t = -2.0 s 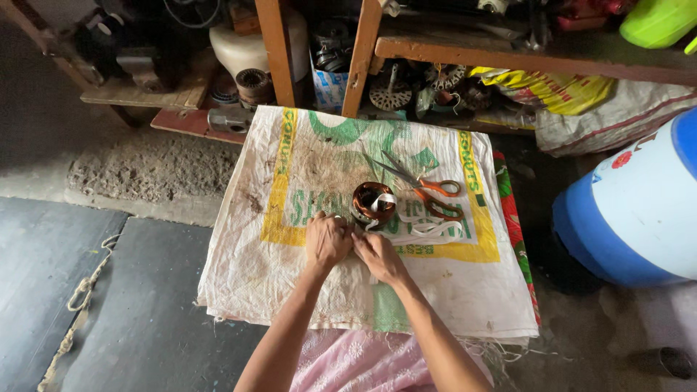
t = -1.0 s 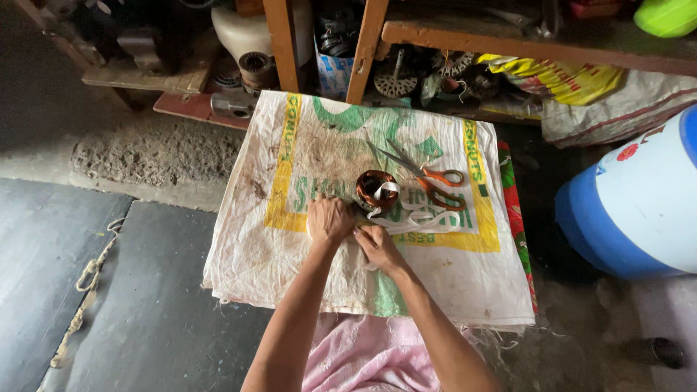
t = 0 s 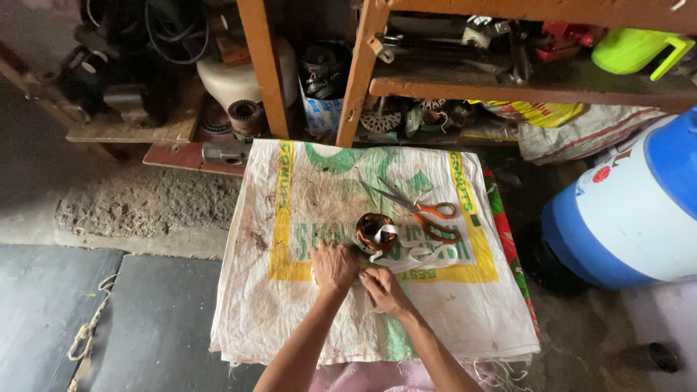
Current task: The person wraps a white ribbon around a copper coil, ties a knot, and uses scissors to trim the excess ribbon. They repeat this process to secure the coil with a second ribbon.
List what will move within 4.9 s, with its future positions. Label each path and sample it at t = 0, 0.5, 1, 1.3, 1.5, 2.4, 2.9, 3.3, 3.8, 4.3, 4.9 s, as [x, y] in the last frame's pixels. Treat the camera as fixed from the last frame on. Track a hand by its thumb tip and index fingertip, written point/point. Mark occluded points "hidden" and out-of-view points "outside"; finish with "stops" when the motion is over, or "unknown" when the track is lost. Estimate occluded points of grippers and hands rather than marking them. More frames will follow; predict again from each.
white ribbon: [416, 259] [416, 259] [416, 259] [416, 259] [416, 259] [416, 259] [416, 259] [416, 259] [416, 259] [391, 270] [385, 273]
left hand: [351, 253]/[344, 256] [350, 245]/[344, 255] [351, 248]/[343, 259] [353, 250]/[343, 260] [361, 255]/[342, 265] [355, 251]/[342, 264] [350, 250]/[343, 262] [361, 251]/[343, 259] [353, 248]/[345, 263] [362, 255]/[356, 254] [366, 268]/[373, 274]
right hand: [361, 275]/[375, 287] [359, 274]/[373, 286] [361, 277]/[372, 291] [364, 274]/[367, 284] [361, 272]/[357, 280] [357, 278]/[366, 295] [353, 276]/[357, 284] [354, 271]/[360, 286] [356, 283]/[367, 298] [390, 266]/[390, 275] [389, 265]/[397, 276]

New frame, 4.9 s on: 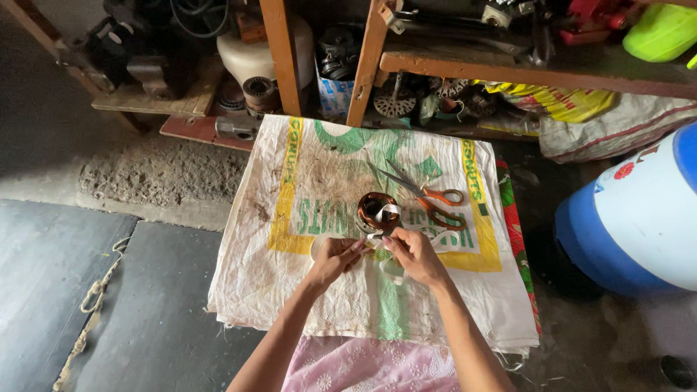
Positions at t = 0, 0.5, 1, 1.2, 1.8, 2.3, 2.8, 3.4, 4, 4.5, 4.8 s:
white ribbon: [382, 250] [386, 253] [383, 252] [383, 253] [380, 246] [388, 252] [383, 250] [395, 244] [399, 245] stops
left hand: [363, 243]/[370, 250] [372, 249]/[374, 263] [373, 249]/[376, 259] [376, 257]/[379, 257] [379, 260]/[378, 256] [379, 257]/[379, 257] [381, 262]/[379, 253] [361, 238]/[363, 237] [366, 240]/[369, 239] stops
right hand: [386, 240]/[394, 252] [388, 243]/[383, 233] [383, 261]/[379, 250] [386, 252]/[383, 249] [379, 240]/[397, 253] [382, 261]/[381, 252] [384, 244]/[391, 261] [419, 213]/[416, 212] [444, 214]/[439, 196] [430, 216]/[438, 192] [438, 218]/[444, 193]

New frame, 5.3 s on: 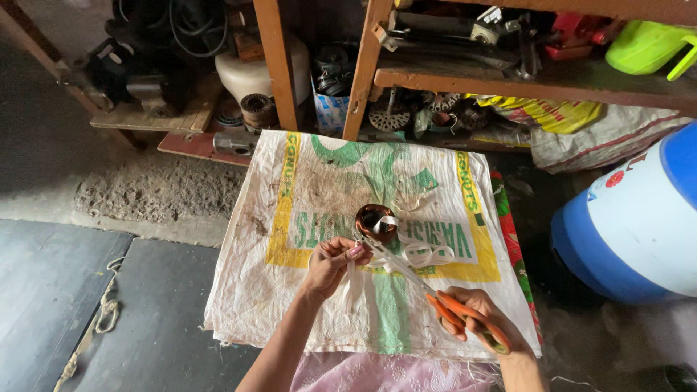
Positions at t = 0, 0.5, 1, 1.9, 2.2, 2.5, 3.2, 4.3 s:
orange-handled scissors: [419, 286] [417, 287] [397, 279] [392, 276] [392, 277] [393, 275] [391, 276] [379, 277]
left hand: [356, 249]/[357, 247] [359, 251]/[358, 252] [374, 270]/[374, 269] [379, 273]/[383, 273] [377, 272]/[383, 273] [377, 272]/[386, 271] [371, 266]/[376, 264] [381, 255]/[377, 271]
right hand: [477, 325]/[431, 302] [463, 319]/[422, 308] [432, 320]/[399, 299] [388, 335]/[399, 287] [388, 335]/[399, 288] [391, 334]/[397, 285] [392, 325]/[391, 287] [367, 333]/[394, 282]

